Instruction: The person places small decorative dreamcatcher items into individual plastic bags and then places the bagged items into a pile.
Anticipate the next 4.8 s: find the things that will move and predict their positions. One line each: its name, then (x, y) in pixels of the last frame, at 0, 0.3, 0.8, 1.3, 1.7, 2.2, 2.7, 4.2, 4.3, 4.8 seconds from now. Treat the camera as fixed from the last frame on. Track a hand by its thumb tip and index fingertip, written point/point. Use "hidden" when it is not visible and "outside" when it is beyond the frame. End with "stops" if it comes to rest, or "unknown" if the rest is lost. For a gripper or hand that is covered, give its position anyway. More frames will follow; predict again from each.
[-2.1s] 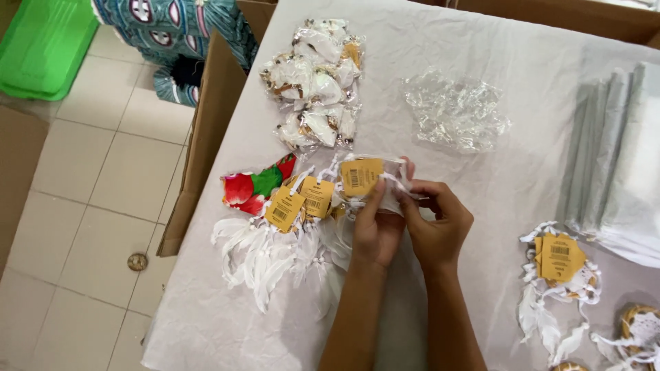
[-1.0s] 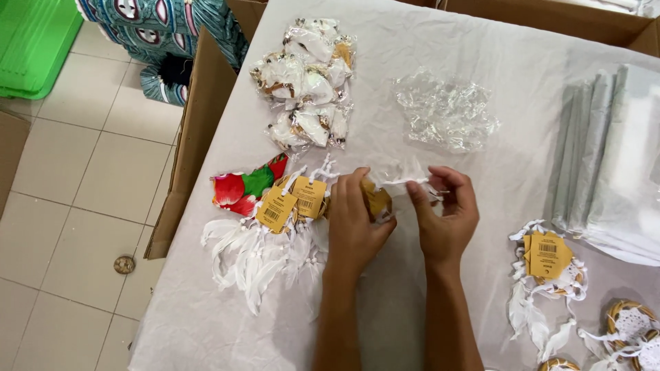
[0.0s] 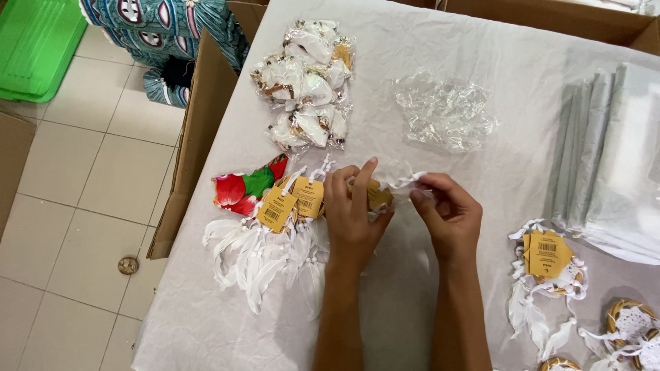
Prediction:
small dreamcatcher with yellow tag: (377, 195) (379, 197) (390, 208) (399, 217) (376, 199) (389, 203) (394, 207) (391, 197) stops
small clear plastic bag: (390, 191) (392, 193) (400, 202) (406, 209) (390, 194) (394, 197) stops
left hand: (389, 196)/(372, 161) (387, 204)/(387, 164) (399, 218)/(405, 184) (406, 228)/(416, 191) (396, 204)/(371, 162) (404, 200)/(389, 169) (407, 223)/(407, 187) (380, 200)/(391, 170) (381, 199)/(390, 168) (383, 203)/(395, 165)
right hand: (410, 192)/(420, 180) (403, 193)/(407, 191) (394, 199)/(417, 170) (406, 206)/(414, 192) (418, 186)/(418, 183) (398, 190)/(397, 199) (401, 199)/(400, 199) (402, 199)/(390, 193) (399, 205)/(392, 197) (393, 200)/(413, 180)

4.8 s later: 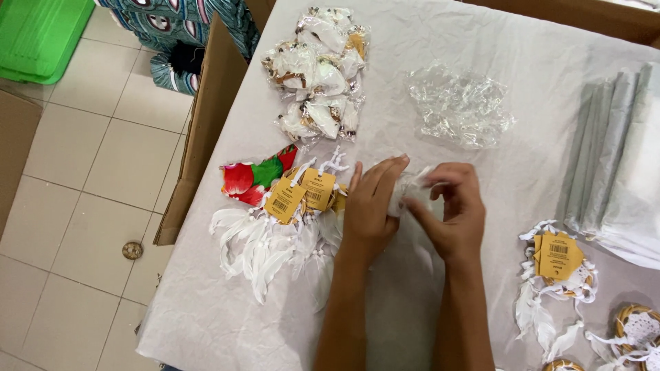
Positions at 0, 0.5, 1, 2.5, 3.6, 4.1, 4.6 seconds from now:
small dreamcatcher with yellow tag: (405, 196) (404, 226) (399, 214) (401, 218) (400, 212) (394, 209) (392, 208)
small clear plastic bag: (407, 193) (402, 214) (401, 206) (401, 209) (402, 204) (394, 200) (394, 199)
left hand: (395, 198)/(409, 160) (415, 217)/(420, 197) (409, 208)/(403, 176) (404, 190)/(411, 174) (401, 185)/(405, 174) (389, 184)/(391, 159) (378, 174)/(385, 163)
right hand: (405, 195)/(426, 175) (411, 194)/(415, 184) (420, 185)/(426, 180) (413, 189)/(410, 192) (423, 181)/(432, 177) (420, 181)/(418, 179) (417, 183)/(428, 166)

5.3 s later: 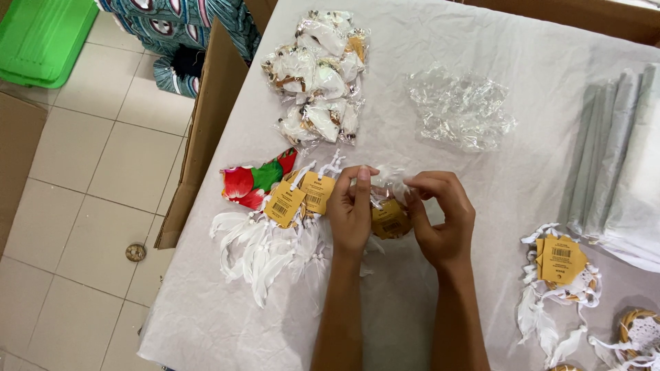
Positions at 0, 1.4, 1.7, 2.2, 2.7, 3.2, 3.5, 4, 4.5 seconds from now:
small dreamcatcher with yellow tag: (390, 217) (388, 213) (393, 210) (399, 204) (394, 209) (400, 199) (396, 210) (407, 209) (399, 210)
small clear plastic bag: (390, 207) (389, 205) (394, 202) (400, 202) (395, 206) (401, 198) (397, 207) (408, 200) (400, 202)
left hand: (362, 168)/(377, 170) (378, 173)/(385, 172) (388, 175)/(394, 175) (395, 182)/(401, 177) (398, 184)/(404, 176) (398, 184)/(406, 175) (412, 188)/(416, 178) (394, 203)/(400, 192) (381, 193)/(386, 177)
right hand: (408, 187)/(407, 180) (398, 190)/(403, 175) (402, 188)/(407, 172) (413, 208)/(404, 198) (406, 204)/(399, 206) (423, 203)/(415, 184) (407, 194)/(412, 203) (439, 182)/(437, 182) (418, 188)/(420, 178)

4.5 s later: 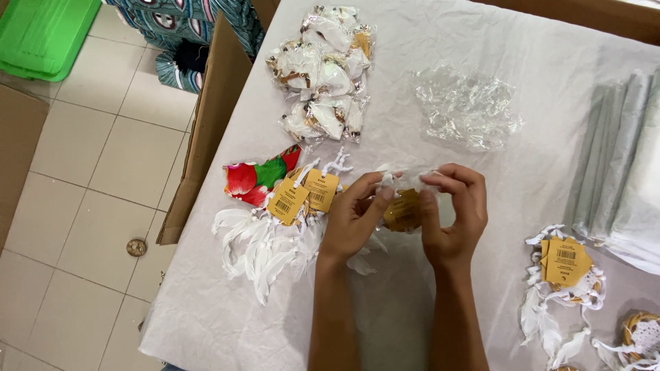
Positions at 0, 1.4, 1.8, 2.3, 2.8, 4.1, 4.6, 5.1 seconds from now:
small dreamcatcher with yellow tag: (404, 209) (404, 214) (408, 211) (414, 225) (419, 227) (403, 219) (401, 220) (404, 213)
small clear plastic bag: (405, 201) (405, 205) (409, 206) (415, 218) (421, 219) (403, 213) (403, 211) (405, 206)
left hand: (386, 191)/(391, 176) (389, 179)/(400, 173) (393, 171)/(411, 170) (414, 181)/(429, 184) (422, 182)/(435, 184) (403, 169)/(416, 170) (399, 163)/(412, 171) (390, 162)/(405, 168)
right hand: (424, 186)/(426, 177) (428, 181)/(438, 178) (428, 184)/(423, 178) (415, 194)/(452, 168) (430, 200)/(433, 168) (408, 187)/(417, 196) (406, 196)/(409, 201) (427, 181)/(428, 181)

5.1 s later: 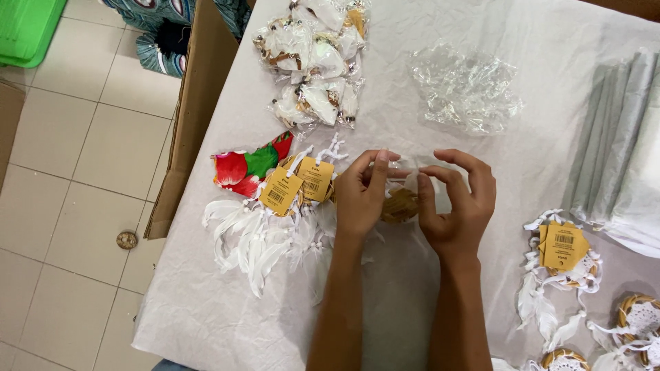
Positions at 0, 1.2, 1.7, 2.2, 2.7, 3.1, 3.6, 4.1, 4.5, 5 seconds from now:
small dreamcatcher with yellow tag: (399, 204) (401, 204) (413, 205) (406, 209) (405, 206) (403, 205) (411, 202) (406, 209) stops
small clear plastic bag: (400, 197) (402, 197) (414, 198) (408, 203) (407, 200) (406, 198) (411, 196) (409, 204) stops
left hand: (384, 152)/(400, 157) (396, 151)/(411, 159) (399, 162)/(414, 164) (414, 168)/(419, 163) (409, 178)/(410, 161) (405, 178)/(407, 160) (406, 191)/(405, 156) (401, 187)/(399, 162) (403, 186)/(409, 163) (400, 185)/(405, 176)
right hand: (423, 171)/(424, 171) (412, 166)/(428, 168) (428, 176)/(429, 180) (420, 181)/(415, 188) (431, 198)/(421, 181) (426, 187)/(438, 171) (439, 174)/(462, 152) (436, 182)/(439, 183) (439, 179)/(438, 176) (443, 173)/(441, 176)

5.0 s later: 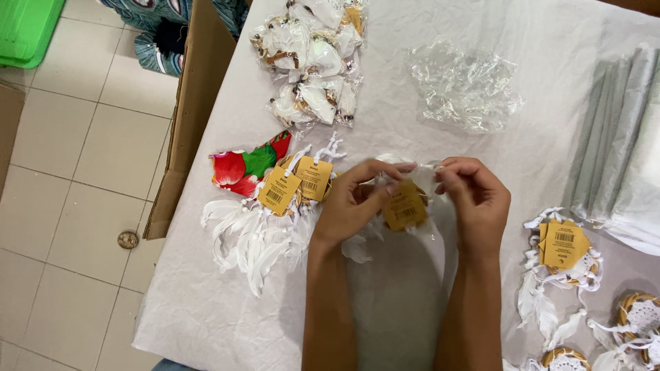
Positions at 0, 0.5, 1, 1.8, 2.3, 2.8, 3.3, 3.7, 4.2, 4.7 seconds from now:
small dreamcatcher with yellow tag: (404, 205) (401, 203) (402, 209) (396, 193) (278, 198) (270, 184) (250, 171) (354, 183) (380, 178) (380, 170)
small clear plastic bag: (406, 200) (403, 197) (404, 203) (398, 186) (275, 190) (271, 177) (249, 167) (354, 174) (380, 171) (380, 164)
left hand: (397, 183)/(403, 175) (384, 169)/(371, 153) (386, 174)/(374, 159) (394, 184)/(385, 179) (260, 198)/(249, 191) (257, 183)/(240, 180) (237, 179)/(220, 178) (347, 185)/(324, 172) (369, 200)/(350, 169) (369, 193)/(360, 180)
right hand: (441, 171)/(440, 174) (433, 170)/(459, 166) (414, 177)/(420, 176) (432, 170)/(433, 160) (446, 162)/(432, 150) (465, 159)/(432, 179) (462, 164)/(430, 179) (397, 196)/(390, 178) (394, 191)/(402, 184) (449, 163)/(433, 166)

